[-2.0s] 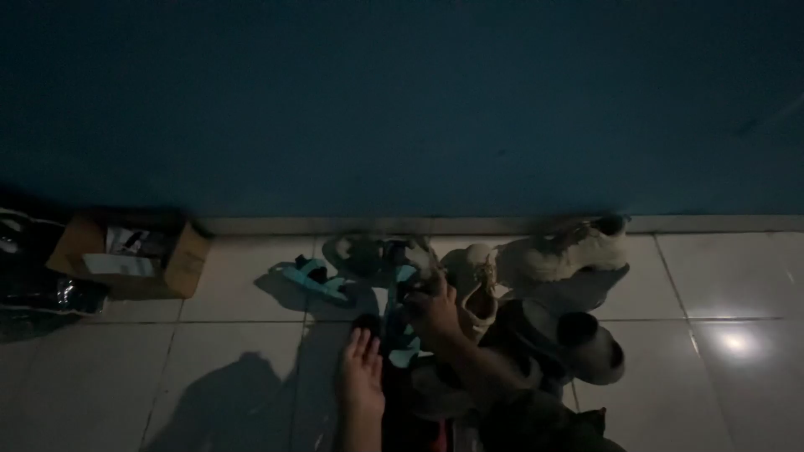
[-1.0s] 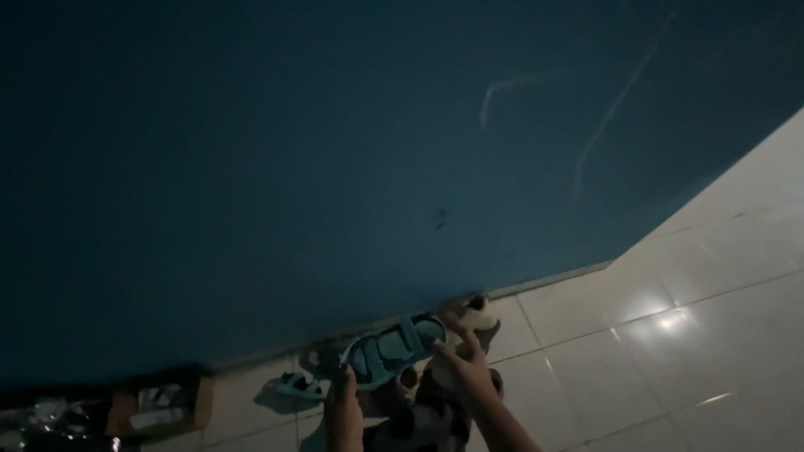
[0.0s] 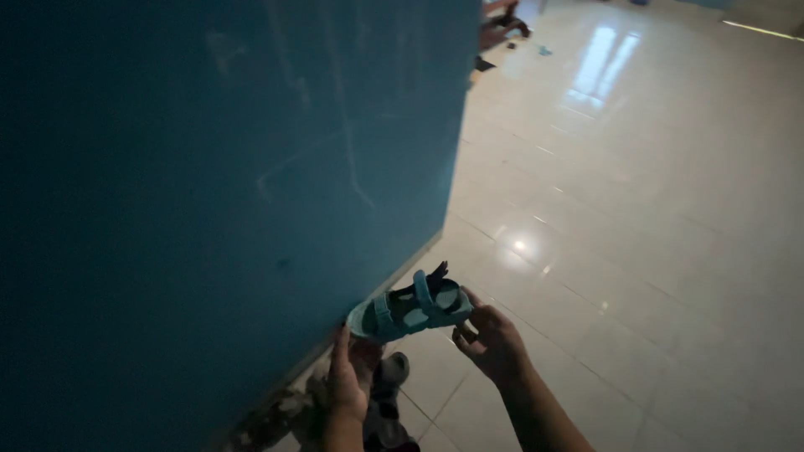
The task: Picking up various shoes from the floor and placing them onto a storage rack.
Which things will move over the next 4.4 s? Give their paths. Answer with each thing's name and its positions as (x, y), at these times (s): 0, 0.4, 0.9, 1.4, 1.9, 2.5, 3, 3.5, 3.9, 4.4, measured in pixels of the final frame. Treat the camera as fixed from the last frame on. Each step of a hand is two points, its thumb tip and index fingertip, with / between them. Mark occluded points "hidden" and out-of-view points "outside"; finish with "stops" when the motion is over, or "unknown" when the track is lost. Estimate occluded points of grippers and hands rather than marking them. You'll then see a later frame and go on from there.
teal strap sandal: (408, 309) (506, 291) (646, 238) (777, 204) (782, 158) (775, 95) (790, 54) outside outside outside
left hand: (341, 327)/(354, 318) (441, 295)/(454, 294) (582, 232)/(581, 237) (707, 188)/(706, 201) (710, 142)/(720, 157) (716, 77)/(735, 84) (736, 44)/(751, 48) (758, 30)/(771, 33) (764, 17)/(772, 21) outside
right hand: (479, 303)/(461, 289) (580, 301)/(568, 281) (734, 260)/(715, 241) outside outside outside outside outside outside outside

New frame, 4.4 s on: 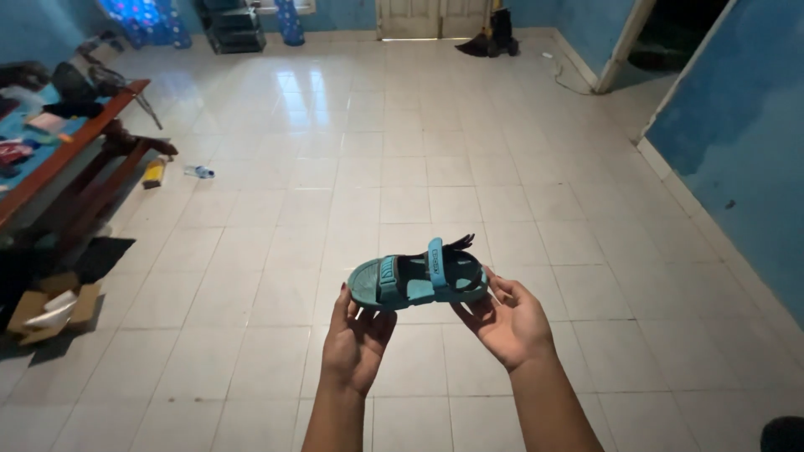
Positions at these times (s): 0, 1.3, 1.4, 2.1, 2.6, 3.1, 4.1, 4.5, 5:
teal strap sandal: (417, 277) (402, 84) (394, 76) (357, 28) (338, 4) outside outside outside outside
left hand: (343, 291)/(364, 281) (362, 94)/(371, 96) (354, 82)/(364, 84) (325, 31)/(333, 36) (312, 6)/(319, 11) outside/(288, 3) outside outside outside
right hand: (500, 281)/(481, 266) (447, 80)/(435, 78) (437, 74)/(426, 72) (389, 25)/(383, 23) outside/(360, 0) outside outside outside outside

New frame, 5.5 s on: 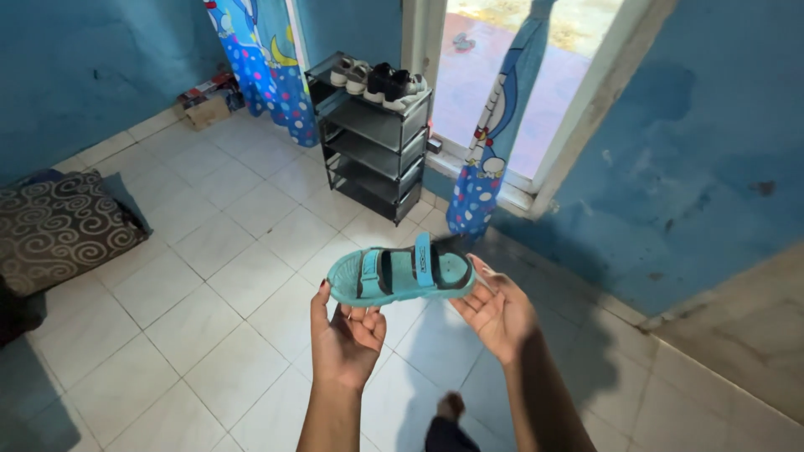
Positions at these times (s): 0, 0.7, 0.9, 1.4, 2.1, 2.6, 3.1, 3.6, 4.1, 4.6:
teal strap sandal: (401, 272) outside outside outside outside outside outside outside outside outside
left hand: (325, 283)/(352, 285) (341, 197)/(359, 202) (327, 196)/(345, 201) (291, 190)/(316, 198) (328, 162)/(350, 178) (305, 164)/(328, 162) (330, 157)/(338, 157) (307, 165)/(318, 165) (303, 167)/(314, 169) (314, 164)/(315, 164)
right hand: (491, 274)/(469, 259) (463, 181)/(447, 175) (451, 179)/(435, 176) (417, 173)/(405, 175) (401, 177)/(389, 188) (378, 157)/(366, 163) (387, 139)/(372, 150) (370, 144)/(361, 152) (380, 118)/(368, 118) (387, 121)/(376, 123)

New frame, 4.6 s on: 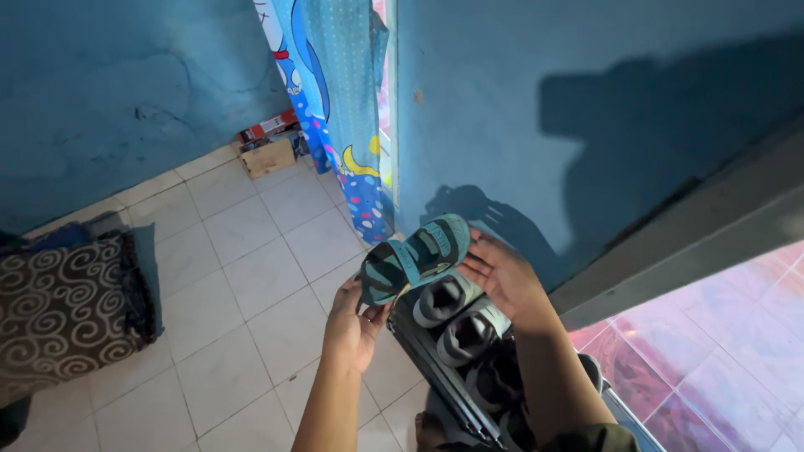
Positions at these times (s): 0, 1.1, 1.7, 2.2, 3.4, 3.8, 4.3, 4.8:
teal strap sandal: (413, 259) (439, 235) (427, 211) (428, 170) stops
left hand: (359, 284)/(365, 273) (398, 305)/(407, 290) (397, 285)/(402, 278) (370, 265)/(379, 260) (358, 238)/(364, 233) (313, 248)/(319, 243) (210, 384)/(219, 373) outside
right hand: (480, 242)/(467, 232) (484, 260)/(484, 260) (485, 254)/(482, 245) (515, 243)/(508, 231) (570, 271)/(569, 287) (505, 247)/(507, 258) (385, 272)/(393, 284) (247, 336)/(255, 349)

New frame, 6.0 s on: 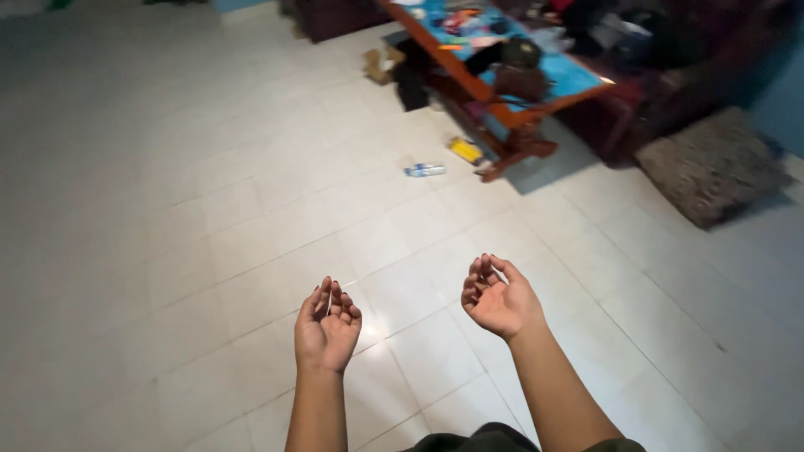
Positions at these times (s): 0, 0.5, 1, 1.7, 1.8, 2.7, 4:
left hand: (318, 290)/(328, 281) (225, 330)/(232, 321) (147, 343)/(155, 329) outside outside outside outside
right hand: (491, 259)/(487, 260) (405, 250)/(404, 254) (346, 248)/(343, 252) (184, 232)/(181, 236) (161, 232)/(157, 236) (24, 162)/(17, 164) outside

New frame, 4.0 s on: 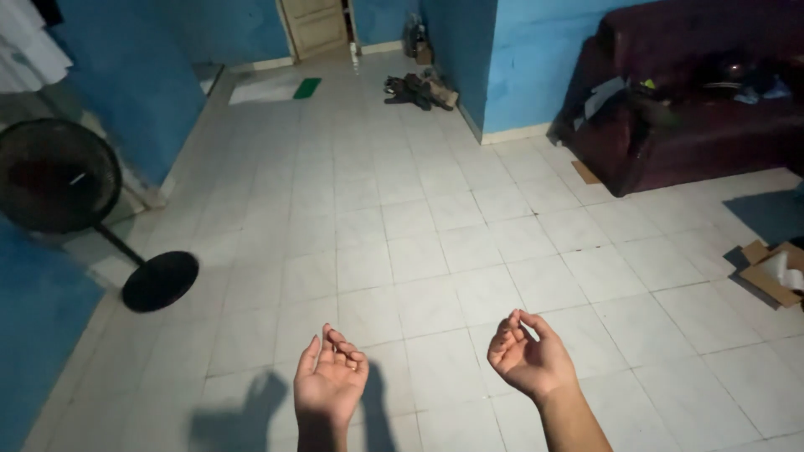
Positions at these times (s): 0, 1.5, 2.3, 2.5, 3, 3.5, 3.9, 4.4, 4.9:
left hand: (317, 339)/(327, 330) (282, 119)/(288, 116) (289, 69)/(293, 64) (291, 65)/(297, 61) (294, 48)/(299, 46) (290, 12)/(294, 9) (298, 17)/(302, 13) (313, 8)/(316, 5) outside
right hand: (523, 314)/(519, 316) (388, 93)/(385, 92) (379, 56)/(377, 54) (373, 46)/(371, 44) (365, 36)/(363, 34) (359, 20)/(356, 16) (365, 18)/(361, 14) outside outside

